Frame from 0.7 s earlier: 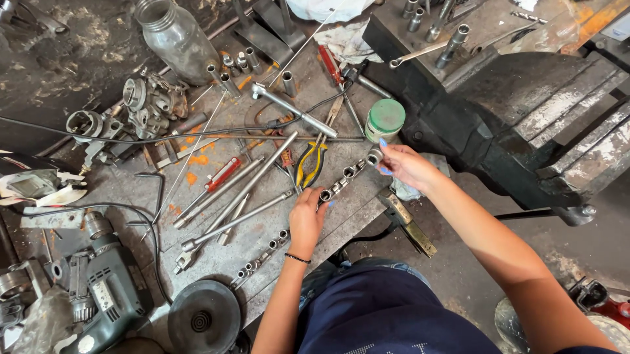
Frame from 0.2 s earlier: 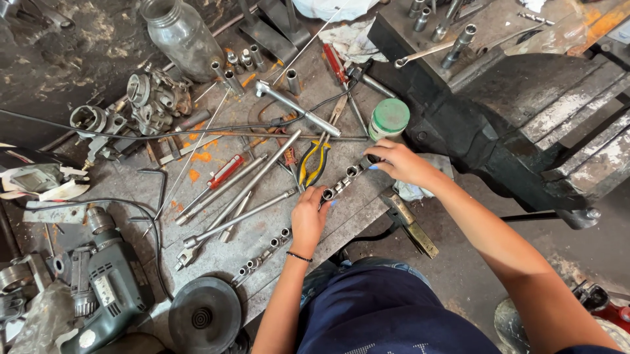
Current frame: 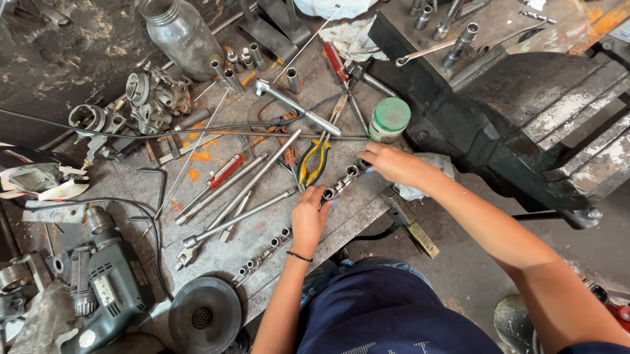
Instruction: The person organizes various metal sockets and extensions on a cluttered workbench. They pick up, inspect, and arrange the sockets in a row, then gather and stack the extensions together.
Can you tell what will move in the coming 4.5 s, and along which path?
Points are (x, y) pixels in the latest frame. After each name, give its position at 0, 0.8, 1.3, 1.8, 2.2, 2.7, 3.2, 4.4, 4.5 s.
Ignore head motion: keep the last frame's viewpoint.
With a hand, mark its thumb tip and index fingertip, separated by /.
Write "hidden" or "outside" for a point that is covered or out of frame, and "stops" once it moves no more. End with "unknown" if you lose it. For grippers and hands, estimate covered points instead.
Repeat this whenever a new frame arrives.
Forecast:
large chrome socket: (365, 162) (364, 170) (363, 175) stops
crumpled white rag: (419, 183) (419, 183) (419, 183) (403, 169) (348, 170) (283, 176) (244, 131) (253, 116) (253, 116)
long chrome socket extension: (241, 216) (241, 216) (241, 216) (241, 216) (241, 216) (241, 216) (238, 217) (192, 221) (202, 233)
long breaker bar with swivel head: (244, 194) (244, 194) (244, 194) (244, 194) (244, 194) (244, 194) (244, 194) (253, 192) (257, 193)
left hand: (332, 202)/(326, 189) (332, 202)/(327, 188) (330, 204)/(323, 187) (331, 207)/(327, 189) (337, 215)/(326, 186) (298, 202)/(276, 175) (267, 198)/(232, 171) (151, 211)/(168, 216) (158, 226)/(174, 222)
right hand: (374, 171)/(362, 160) (376, 165)/(359, 160) (403, 170)/(390, 151) (412, 159)/(407, 152) (345, 162)/(347, 149) (298, 167)/(295, 171) (268, 153)/(258, 141) (266, 184)/(263, 175) (265, 190)/(268, 182)

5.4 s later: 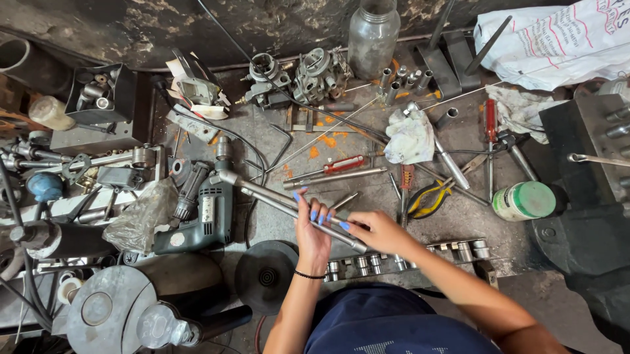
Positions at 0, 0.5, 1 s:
long breaker bar with swivel head: (315, 213) (326, 222) (329, 219)
short chrome socket extension: (342, 203) (341, 203) (337, 171)
left hand: (296, 197)/(305, 188) (312, 195)/(306, 178) (316, 199)/(308, 184)
right hand: (345, 228)/(349, 237) (340, 209)/(339, 197) (357, 186)/(352, 185)

